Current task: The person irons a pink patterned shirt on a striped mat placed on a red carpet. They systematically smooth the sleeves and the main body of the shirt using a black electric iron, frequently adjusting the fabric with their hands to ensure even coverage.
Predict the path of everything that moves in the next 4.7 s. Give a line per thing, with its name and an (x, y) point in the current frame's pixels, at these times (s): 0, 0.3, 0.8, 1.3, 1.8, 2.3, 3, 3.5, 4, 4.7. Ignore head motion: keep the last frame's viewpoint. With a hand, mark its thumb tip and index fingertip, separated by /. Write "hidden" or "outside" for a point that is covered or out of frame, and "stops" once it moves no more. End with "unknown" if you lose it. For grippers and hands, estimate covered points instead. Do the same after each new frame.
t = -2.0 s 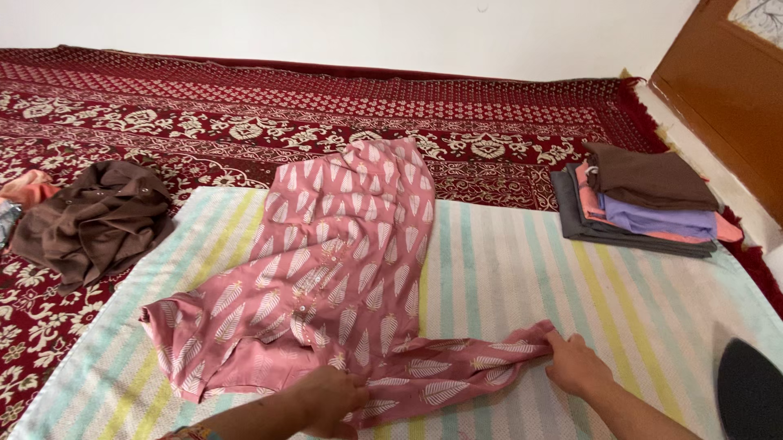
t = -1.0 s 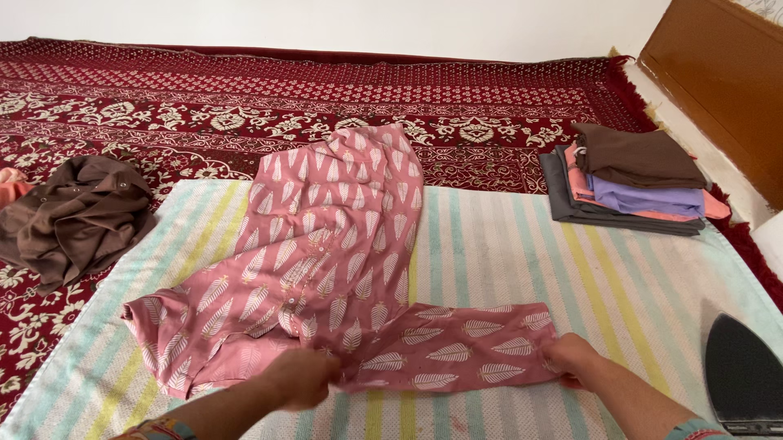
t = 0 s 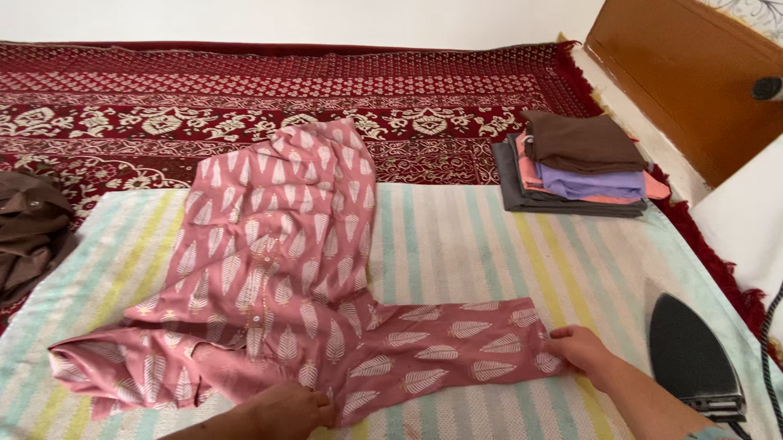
black electric iron: (691, 354) (691, 354) (691, 354) (691, 354) (693, 356) (596, 362) (437, 359) (408, 350) (400, 346) (474, 387)
left hand: (309, 430)/(322, 417) (314, 425)/(317, 418) (395, 352)/(410, 319) (384, 354)/(390, 307) (379, 352)/(383, 306) (336, 369)/(348, 327) (317, 431)/(322, 394) (305, 427)/(321, 405) (297, 426)/(306, 424) outside/(300, 434)
right hand: (547, 346)/(552, 341) (561, 355)/(555, 354) (467, 361)/(468, 321) (618, 295)/(626, 282) (727, 337)/(710, 365) (571, 321)/(574, 331) (442, 329)/(455, 320) (426, 324)/(438, 313) (420, 310)/(436, 308) (490, 352)/(495, 340)

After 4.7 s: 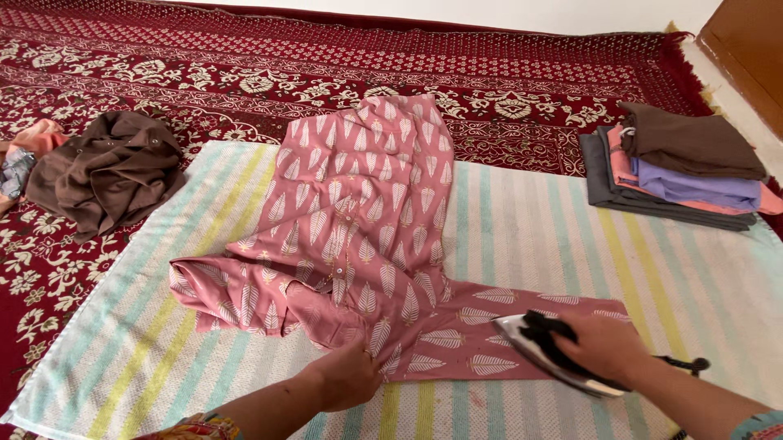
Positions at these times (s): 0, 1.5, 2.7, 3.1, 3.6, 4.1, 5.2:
black electric iron: (557, 354) (411, 387) (475, 333) (547, 323) (633, 355) (607, 340) (610, 345)
left hand: (358, 385)/(360, 374) (356, 354)/(371, 334) (426, 348)/(435, 309) (444, 341)/(444, 296) (444, 343)/(444, 296) (437, 344)/(442, 296) (401, 337)/(408, 292)
right hand: (557, 337)/(562, 327) (417, 373)/(426, 357) (465, 312)/(476, 306) (540, 301)/(553, 302) (630, 344)/(629, 333) (597, 326)/(598, 316) (611, 319)/(624, 332)

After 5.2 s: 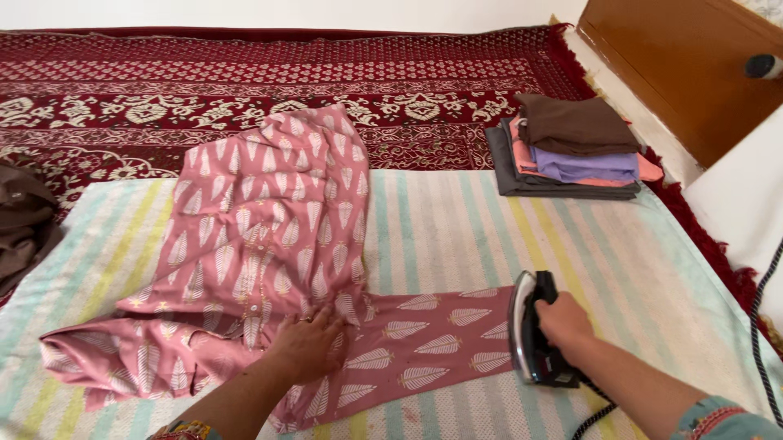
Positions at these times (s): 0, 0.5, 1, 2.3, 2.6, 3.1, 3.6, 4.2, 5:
pink leaf-patterned shirt: (279, 266) (279, 268) (267, 287) (272, 285) (277, 283) (277, 278) (280, 284) (238, 261) (88, 369)
black electric iron: (538, 330) (390, 347) (383, 365) outside (458, 369) (582, 342) (645, 354) stops
left hand: (340, 364)/(343, 314) (298, 390)/(304, 342) (304, 415)/(321, 350) (301, 384)/(306, 369) (338, 382)/(350, 368) (360, 416)/(358, 392) (324, 377)/(317, 370) (192, 270)/(178, 245) (158, 410)/(171, 395)
right hand: (538, 302)/(552, 311) (388, 311)/(404, 302) (384, 326)/(400, 319) (348, 413)/(360, 398) (462, 334)/(473, 332) (584, 310)/(599, 310) (563, 373)/(565, 336) (483, 267)/(478, 262) (539, 398)/(541, 402)

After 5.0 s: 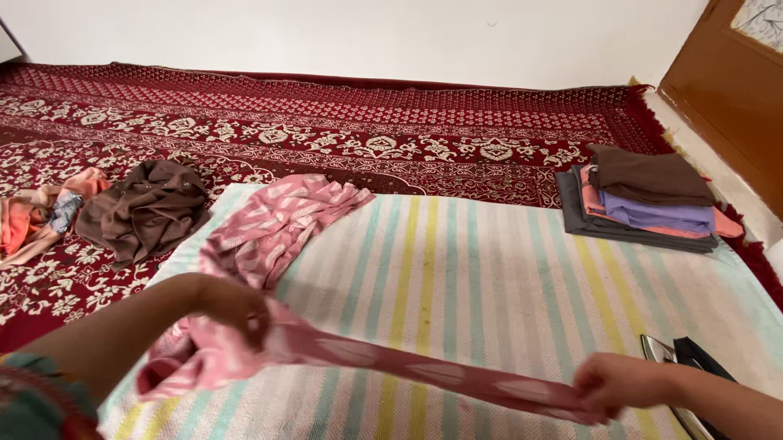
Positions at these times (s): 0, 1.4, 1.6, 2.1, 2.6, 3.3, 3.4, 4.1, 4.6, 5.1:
pink leaf-patterned shirt: (251, 287) (299, 300) (300, 299) (303, 296) (295, 288) (286, 304) (283, 307) (294, 298) stops
black electric iron: (691, 373) (691, 373) (691, 373) (691, 373) (691, 397) (458, 332) (443, 326) (380, 276) (379, 271) (392, 273)
left hand: (265, 346)/(272, 340) (391, 357)/(410, 328) (394, 351)/(410, 339) (401, 337)/(415, 324) (378, 312)/(378, 293) (339, 317)/(341, 299) stops
right hand: (585, 411)/(587, 415) (554, 415)/(545, 384) (559, 414)/(551, 392) (592, 379)/(579, 356) (703, 389)/(720, 388) (464, 325)/(476, 323) (451, 317)/(467, 315) (394, 267)/(409, 266) (392, 262)/(407, 260) (401, 263)/(416, 263)

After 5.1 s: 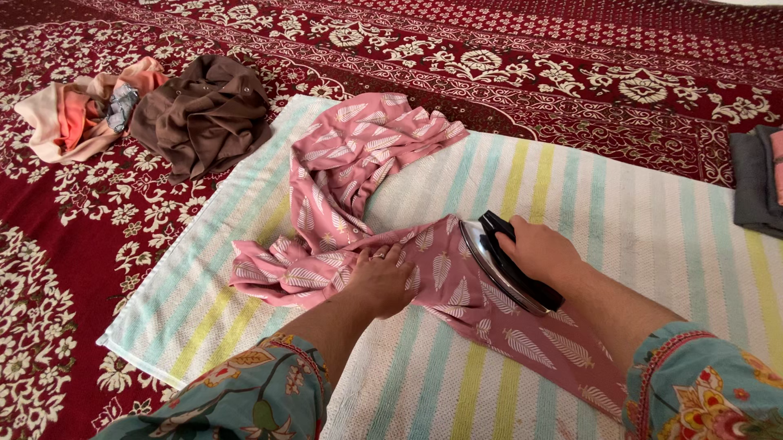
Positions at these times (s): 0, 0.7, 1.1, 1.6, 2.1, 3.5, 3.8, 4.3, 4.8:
black electric iron: (508, 265) (611, 326) (606, 326) (535, 313) (561, 374) (561, 300) (557, 293) (726, 402) (709, 439)
left hand: (418, 291)/(412, 261) (459, 319)/(458, 285) (460, 316)/(462, 285) (455, 318)/(459, 286) (453, 323)/(461, 282) (487, 317)/(480, 279) (485, 319)/(479, 277) (499, 328)/(491, 301) (502, 331)/(493, 308)
right hand: (499, 235)/(517, 236) (605, 292)/(622, 297) (597, 298)/(614, 304) (522, 280)/(534, 281) (546, 351)/(556, 342) (551, 269)/(562, 273) (547, 260)/(562, 263) (725, 357)/(747, 374) (704, 426)/(714, 417)

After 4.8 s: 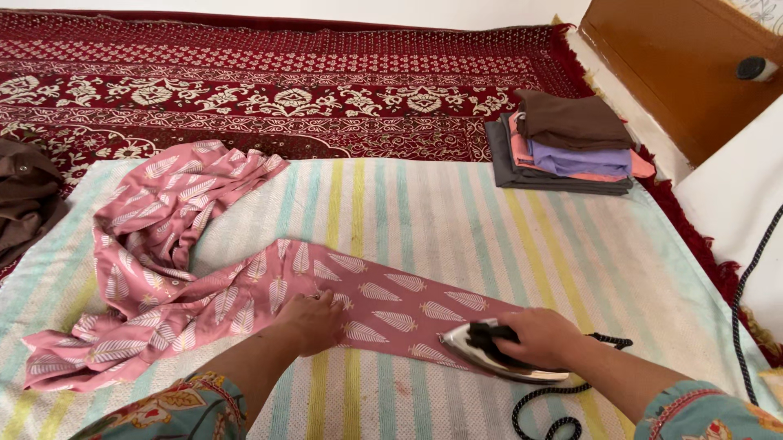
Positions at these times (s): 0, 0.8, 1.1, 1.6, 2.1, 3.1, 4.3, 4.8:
pink leaf-patterned shirt: (198, 297) (198, 297) (198, 297) (198, 297) (198, 297) (198, 297) (198, 280) (191, 298)
black electric iron: (502, 351) (470, 355) (511, 354) (428, 302) (365, 277) (572, 380) (613, 328) (600, 288)
left hand: (346, 330)/(340, 313) (347, 329)/(345, 310) (335, 328)/(345, 314) (327, 326)/(332, 300) (332, 316)/(331, 295) (365, 314)/(368, 294) (353, 276)/(358, 267) (370, 245)/(371, 240)
right hand: (499, 343)/(506, 333) (465, 346)/(477, 340) (504, 345)/(498, 324) (419, 284)/(434, 282) (360, 256)/(377, 252) (567, 354)/(581, 358) (641, 323)/(625, 322) (439, 239)/(442, 215)

